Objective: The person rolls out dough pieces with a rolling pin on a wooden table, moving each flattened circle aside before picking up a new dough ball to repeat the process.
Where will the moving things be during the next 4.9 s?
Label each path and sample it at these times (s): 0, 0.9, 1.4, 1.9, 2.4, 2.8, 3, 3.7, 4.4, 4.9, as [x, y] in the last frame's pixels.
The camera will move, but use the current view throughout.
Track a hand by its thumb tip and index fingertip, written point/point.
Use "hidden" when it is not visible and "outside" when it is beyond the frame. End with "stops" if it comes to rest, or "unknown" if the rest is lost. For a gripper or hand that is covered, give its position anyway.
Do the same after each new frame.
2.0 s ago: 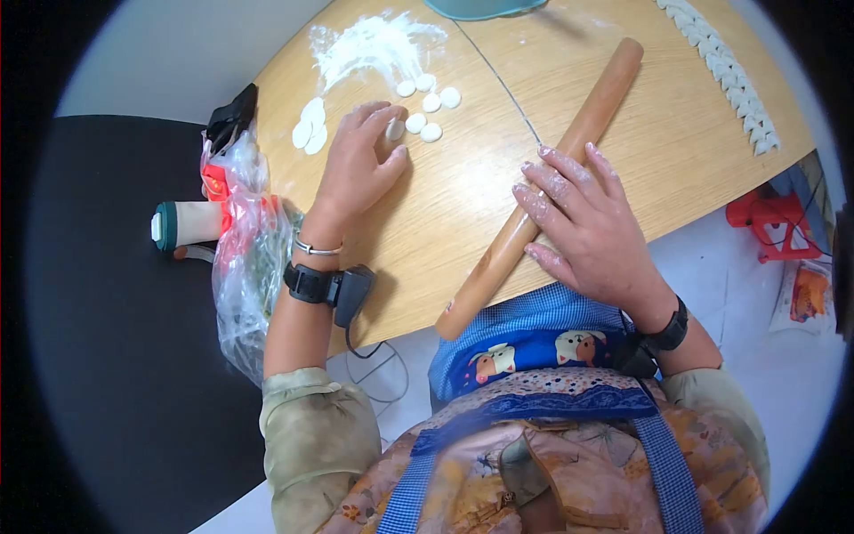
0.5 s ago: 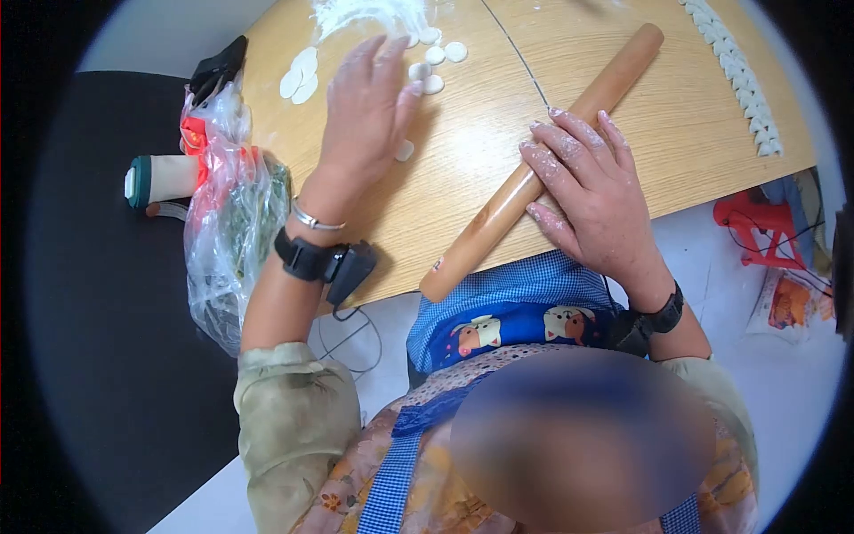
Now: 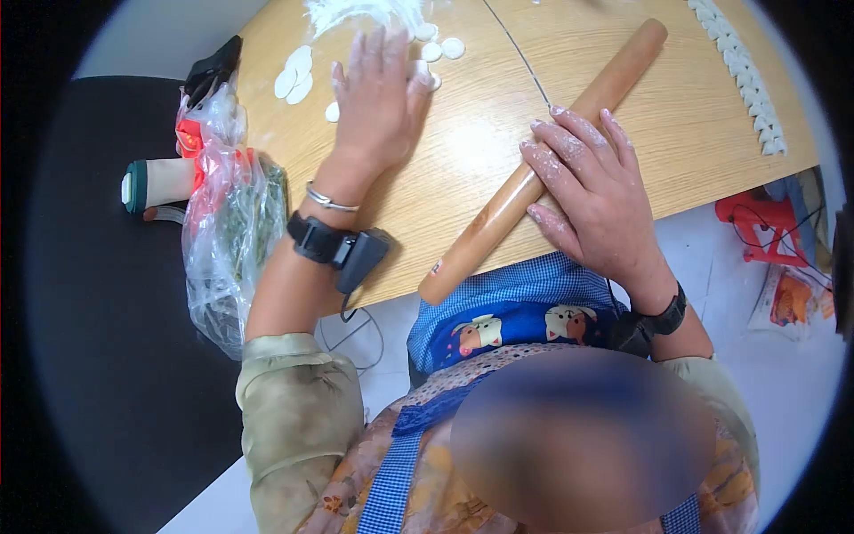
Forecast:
white dough piece: [419, 68] [419, 68] [390, 122] [356, 126] [325, 131] stops
white dough piece: [434, 81] [434, 81] [434, 81] [434, 81] [434, 81] [434, 81] [434, 81] [418, 103] [403, 124] [403, 124]
left hand: [426, 75]/[402, 30] [361, 92]/[359, 73] [385, 120]/[385, 110] [396, 79]/[380, 44] [381, 53]/[360, 20] [401, 72]/[378, 30] [394, 113]/[371, 69] [438, 105]/[412, 98] [427, 43]/outside [405, 40]/[368, 4]

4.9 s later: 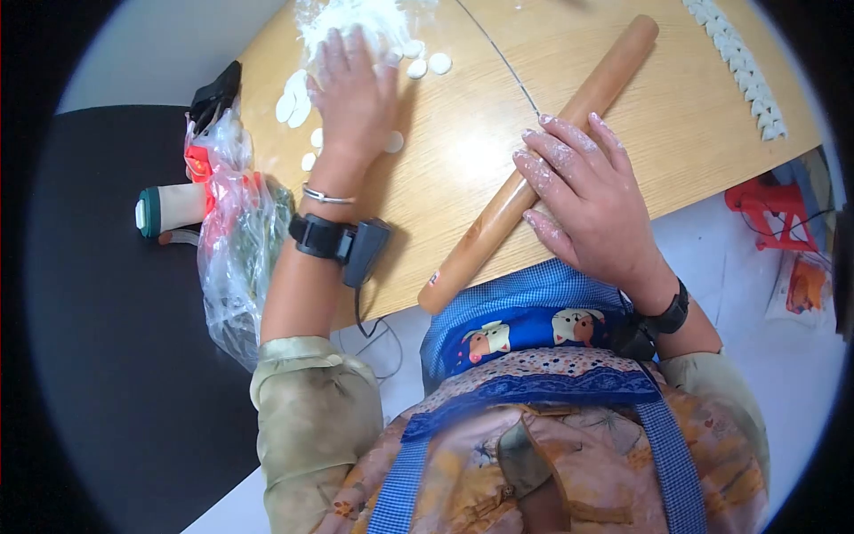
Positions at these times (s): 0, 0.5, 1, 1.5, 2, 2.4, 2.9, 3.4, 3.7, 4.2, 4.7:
wooden rolling pin: [543, 164] [543, 164] [543, 164] [543, 164] [543, 164] [543, 164] [553, 178] [535, 182] [529, 172] [519, 162] [546, 190]
white dough piece: [324, 154] [324, 154] [324, 154] [324, 154] [324, 154] [324, 154] [410, 168] [430, 214] [421, 217] [417, 203] [426, 219]
white dough piece: [394, 142] [394, 142] [396, 126] [399, 111] [401, 99] stops
white dough piece: [318, 138] [318, 138] [318, 138] [318, 138] [344, 111] [369, 88] hidden hidden hidden hidden hidden
left hand: [392, 59]/[354, 26] [410, 61]/[374, 22] [429, 89]/[376, 48] [418, 61]/[401, 33] [394, 105]/[357, 73] [347, 88]/[358, 74] [425, 171]/[413, 152] [445, 202]/[435, 190] [442, 193]/[440, 182] [436, 189]/[440, 170] [434, 206]/[434, 193]

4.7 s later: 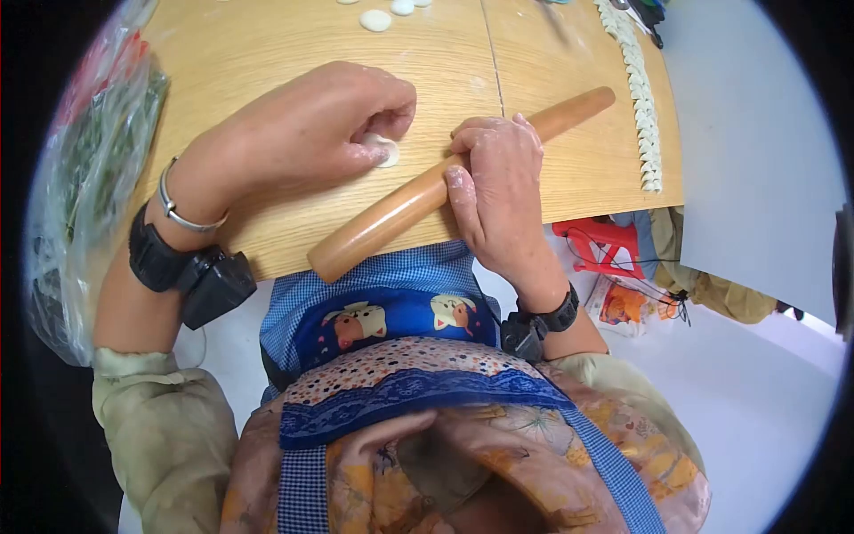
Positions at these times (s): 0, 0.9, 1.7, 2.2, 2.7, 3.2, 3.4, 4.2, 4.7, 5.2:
wooden rolling pin: [467, 171] [444, 136] [444, 136] [458, 156] [450, 149] [449, 145] [460, 158] [436, 122] [457, 155] [440, 134]
white dough piece: [386, 152] [388, 134] [385, 132] [376, 143] [385, 143] [383, 138] [387, 141] [385, 116] [380, 133] [384, 130]
left hand: [374, 145]/[384, 129] [380, 128]/[372, 117] [385, 120]/[366, 121] [376, 113]/[359, 110] [378, 119]/[355, 118] [373, 114]/[355, 110] [382, 122]/[374, 109] [379, 108]/[360, 106] [377, 112]/[368, 105] [375, 119]/[361, 115]
right hand: [445, 174]/[459, 148] [407, 103]/[425, 88] [408, 110]/[427, 93] [422, 177]/[443, 129] [419, 166]/[429, 104] [426, 158]/[426, 95] [432, 192]/[439, 123] [401, 124]/[413, 64] [434, 188]/[446, 123] [409, 146]/[428, 83]

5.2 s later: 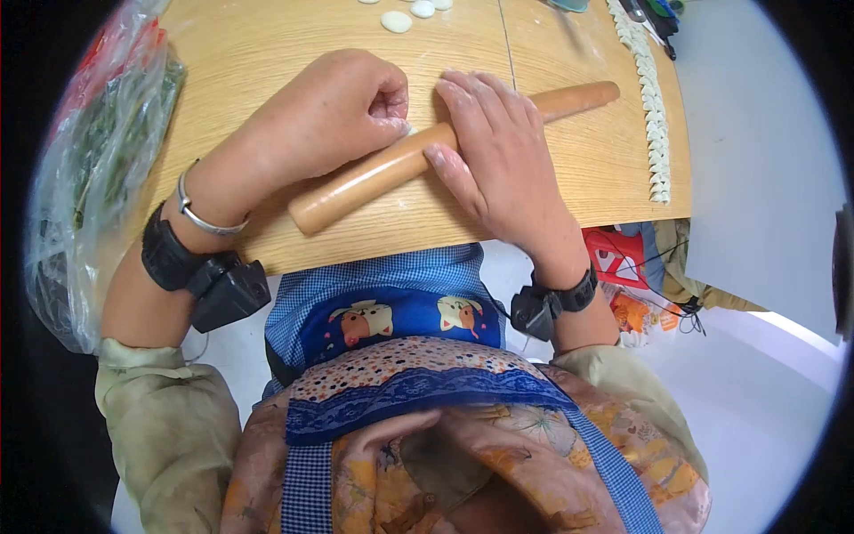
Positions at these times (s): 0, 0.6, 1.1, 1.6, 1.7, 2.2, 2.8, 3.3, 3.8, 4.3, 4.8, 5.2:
wooden rolling pin: [456, 139] [480, 167] [465, 143] [468, 152] [472, 162] [466, 143] [475, 152] [458, 133] [467, 144] [462, 134] [462, 129] [482, 159]
left hand: [394, 121]/[380, 116] [408, 119]/[398, 108] [405, 118]/[383, 115] [395, 111]/[376, 109] [396, 117]/[383, 109] [401, 121]/[387, 118] [398, 107]/[386, 105] [401, 115]/[383, 113] [395, 117]/[379, 113] [396, 102]/[379, 101] [394, 96]/[381, 93] [401, 121]/[394, 109]
right hand: [427, 149]/[448, 88] [457, 202]/[470, 135] [435, 157]/[449, 96] [446, 181]/[451, 121] [449, 196]/[458, 135] [430, 169]/[444, 106] [447, 185]/[457, 130] [421, 135]/[430, 94] [438, 167]/[443, 113] [428, 149]/[435, 93] [432, 148]/[440, 106] [455, 190]/[464, 134]

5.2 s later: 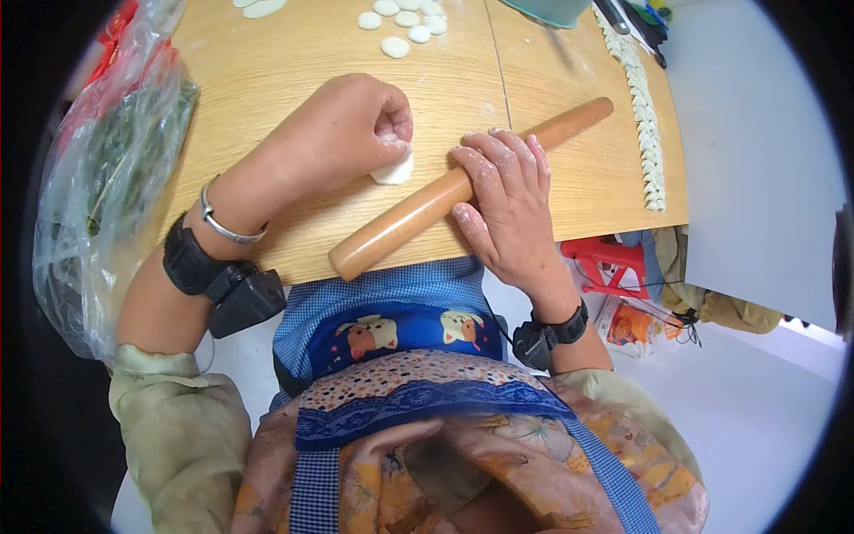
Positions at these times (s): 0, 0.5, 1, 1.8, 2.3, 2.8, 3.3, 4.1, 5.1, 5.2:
wooden rolling pin: [476, 176] [445, 127] [464, 166] [467, 166] [467, 166] [468, 166] [460, 167] [466, 179] [466, 177] [460, 167]
white dough piece: [394, 166] [397, 119] [394, 164] [386, 138] [390, 136] [395, 149] [394, 162] [391, 153] [401, 161] [400, 158]
left hand: [400, 142]/[393, 130] [383, 113]/[380, 105] [387, 130]/[380, 118] [377, 119]/[384, 102] [380, 123]/[380, 108] [401, 135]/[397, 130] [388, 143]/[379, 130] [390, 127]/[379, 124] [401, 140]/[393, 137] [395, 134]/[382, 132]
right hand: [452, 206]/[459, 153] [402, 113]/[418, 92] [437, 201]/[447, 144] [435, 202]/[445, 144] [436, 200]/[446, 141] [435, 201]/[448, 143] [433, 193]/[439, 137] [443, 217]/[447, 155] [438, 211]/[446, 150] [433, 194]/[441, 133]

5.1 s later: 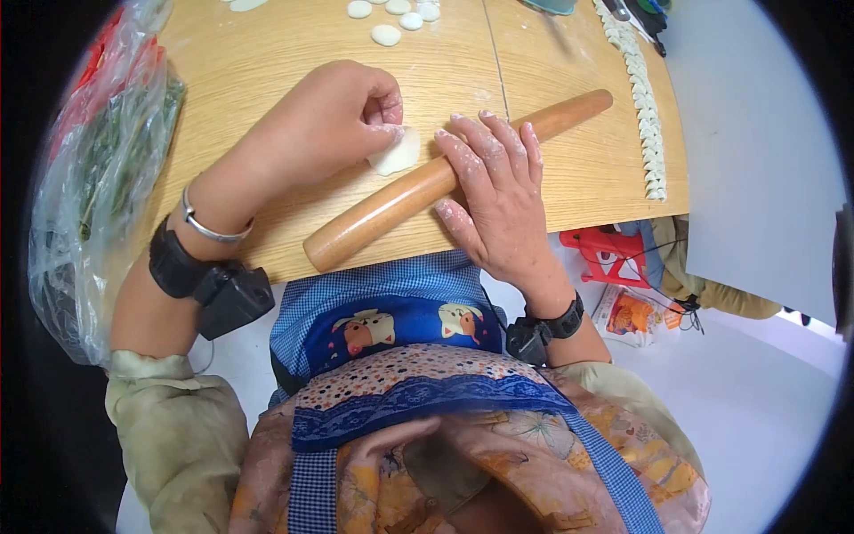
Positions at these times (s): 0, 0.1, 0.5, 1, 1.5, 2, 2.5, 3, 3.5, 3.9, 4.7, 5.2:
wooden rolling pin: [463, 167] [457, 157] [439, 129] [465, 168] [447, 139] [463, 167] [461, 162] [441, 133] [464, 168] [467, 168] [435, 125] [468, 163]
white dough piece: [395, 152] [394, 149] [392, 122] [391, 148] [401, 129] [392, 132] [394, 152] [395, 124] [390, 148] [389, 152] [396, 145] [401, 141]
left hand: [395, 130]/[387, 128] [388, 124]/[375, 122] [380, 114]/[367, 111] [388, 123]/[373, 118] [390, 123]/[374, 121] [389, 110]/[372, 110] [394, 131]/[380, 131] [383, 110]/[364, 112] [388, 122]/[375, 114] [392, 132]/[387, 117] [382, 111]/[366, 109] [402, 122]/[395, 112]
right hand: [435, 202]/[442, 139] [429, 185]/[436, 122] [398, 112]/[413, 62] [441, 210]/[453, 135] [410, 145]/[427, 84] [443, 210]/[452, 138] [435, 201]/[449, 127] [403, 126]/[410, 73] [440, 216]/[451, 137] [443, 215]/[452, 138] [395, 123]/[410, 68] [446, 212]/[458, 133]

